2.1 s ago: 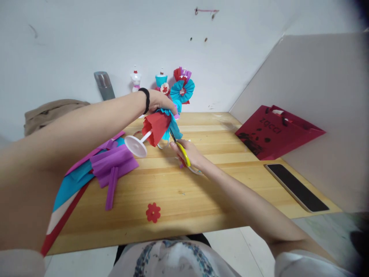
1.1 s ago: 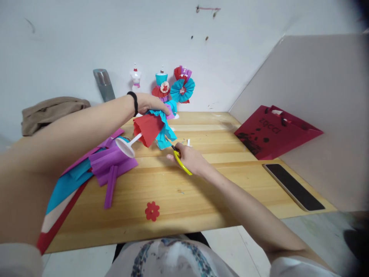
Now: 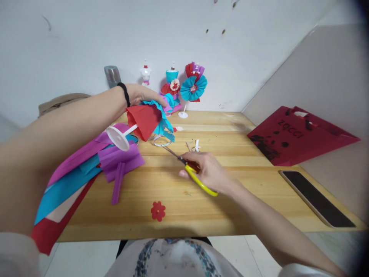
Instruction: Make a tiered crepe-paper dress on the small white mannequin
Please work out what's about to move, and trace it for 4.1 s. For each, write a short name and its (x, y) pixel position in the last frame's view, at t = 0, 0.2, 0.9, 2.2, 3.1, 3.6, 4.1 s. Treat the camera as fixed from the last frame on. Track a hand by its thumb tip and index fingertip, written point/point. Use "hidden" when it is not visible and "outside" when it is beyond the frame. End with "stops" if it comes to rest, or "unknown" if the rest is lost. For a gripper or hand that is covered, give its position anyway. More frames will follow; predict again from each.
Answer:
small white mannequin with crepe-paper dress: (148, 119) (148, 118) (149, 119) (145, 109) (131, 107) (154, 114) (158, 113)
scissors with yellow and red handles: (189, 165) (201, 159) (186, 144) (167, 178) stops
pleated turquoise crepe-paper skirt piece: (163, 121) (163, 120) (166, 122) (151, 107) (130, 113) (157, 124) (159, 125)
thin roll of tape: (162, 141) (162, 141) (162, 141) (152, 151) (156, 167) stops
left hand: (173, 111)/(164, 113) (175, 111)/(165, 112) (174, 111)/(165, 117) (161, 89)/(164, 90) (127, 79)/(141, 75) (151, 104)/(157, 97) (158, 109)/(160, 103)
right hand: (175, 172)/(185, 170) (190, 158)/(193, 157) (179, 146)/(182, 147) (171, 186)/(166, 171) (167, 155)/(159, 162) (181, 103)/(176, 122) (172, 123)/(176, 127)

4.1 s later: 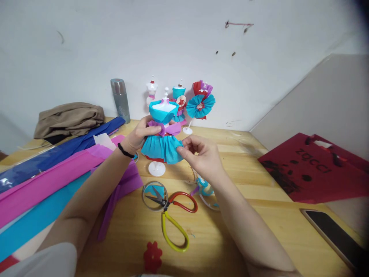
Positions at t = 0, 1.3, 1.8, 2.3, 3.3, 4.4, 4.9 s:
small white mannequin with crepe-paper dress: (161, 134) (164, 145) (168, 148) (172, 149) (171, 139) (167, 134) (165, 132)
pleated turquoise crepe-paper skirt piece: (162, 148) (164, 159) (166, 162) (169, 166) (170, 155) (164, 150) (168, 144)
left hand: (162, 130)/(165, 122) (163, 138)/(176, 127) (168, 137)/(178, 131) (171, 141)/(177, 144) (174, 132)/(177, 126) (171, 128)/(173, 120) (167, 123)/(167, 116)
right hand: (177, 148)/(181, 151) (180, 143)/(182, 143) (187, 140)/(186, 144) (190, 136)/(187, 138) (182, 145)/(186, 152) (171, 157)/(174, 157) (183, 148)/(177, 136)

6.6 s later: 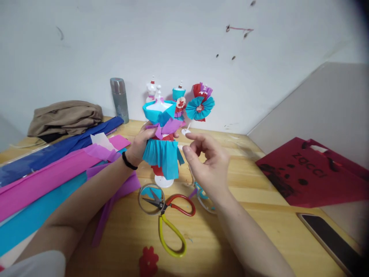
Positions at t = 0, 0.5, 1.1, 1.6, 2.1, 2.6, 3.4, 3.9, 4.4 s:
pleated turquoise crepe-paper skirt piece: (163, 155) (160, 157) (161, 158) (164, 156) (158, 155) (165, 147) (166, 153) (160, 152) (167, 154)
right hand: (184, 147)/(182, 141) (177, 152)/(175, 149) (183, 149)/(179, 148) (181, 149)/(176, 156) (169, 163)/(157, 162) (180, 150)/(172, 133) (175, 150)/(176, 152) (166, 160)/(164, 166) (175, 150)/(177, 155)

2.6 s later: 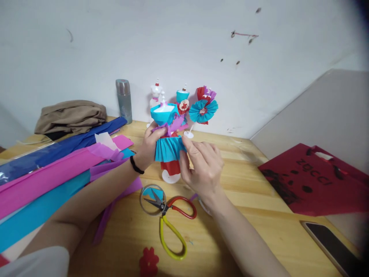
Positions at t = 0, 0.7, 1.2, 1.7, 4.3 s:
pleated turquoise crepe-paper skirt piece: (169, 148) (169, 155) (164, 153) (171, 155) (142, 155)
right hand: (184, 151)/(177, 134) (179, 151)/(179, 154) (170, 161)/(168, 167) (179, 151)/(181, 157) (185, 146)/(184, 153)

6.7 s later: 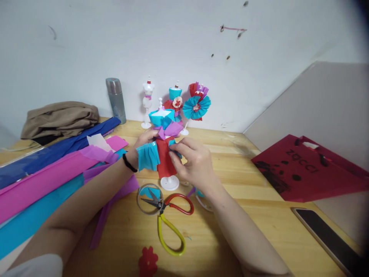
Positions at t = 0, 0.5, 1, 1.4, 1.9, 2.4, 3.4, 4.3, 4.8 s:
small white mannequin with crepe-paper dress: hidden (165, 141) (171, 146) (176, 150) (174, 150) (175, 150) (178, 149) stops
pleated turquoise crepe-paper skirt piece: (148, 156) (149, 156) (150, 158) (160, 166) (170, 168) (171, 169) (169, 167) (161, 173) (163, 170)
right hand: (172, 151)/(169, 155) (180, 145)/(176, 150) (177, 146)/(177, 154) (196, 131)/(191, 120) (181, 113)/(177, 116) (182, 114)/(179, 115) (184, 167)/(184, 167) (174, 180)/(177, 185) (174, 173)/(180, 184)

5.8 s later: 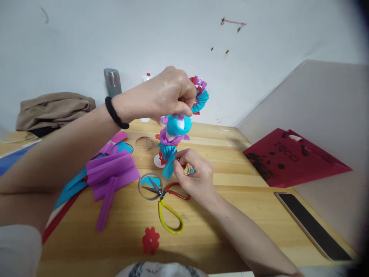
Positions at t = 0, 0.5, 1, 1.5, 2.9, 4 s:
pleated turquoise crepe-paper skirt piece: (168, 160) (167, 157) (161, 162) (173, 159) (162, 163) (168, 162)
left hand: (187, 110)/(182, 116) (189, 105)/(184, 110) (191, 105)/(189, 108) (186, 106)/(183, 110) (190, 107)/(181, 108) (156, 169)/(152, 173)
right hand: (177, 161)/(182, 173) (175, 161)/(179, 175) (168, 163)/(170, 178) (183, 160)/(189, 172) (161, 160)/(172, 162) (174, 160)/(183, 163)

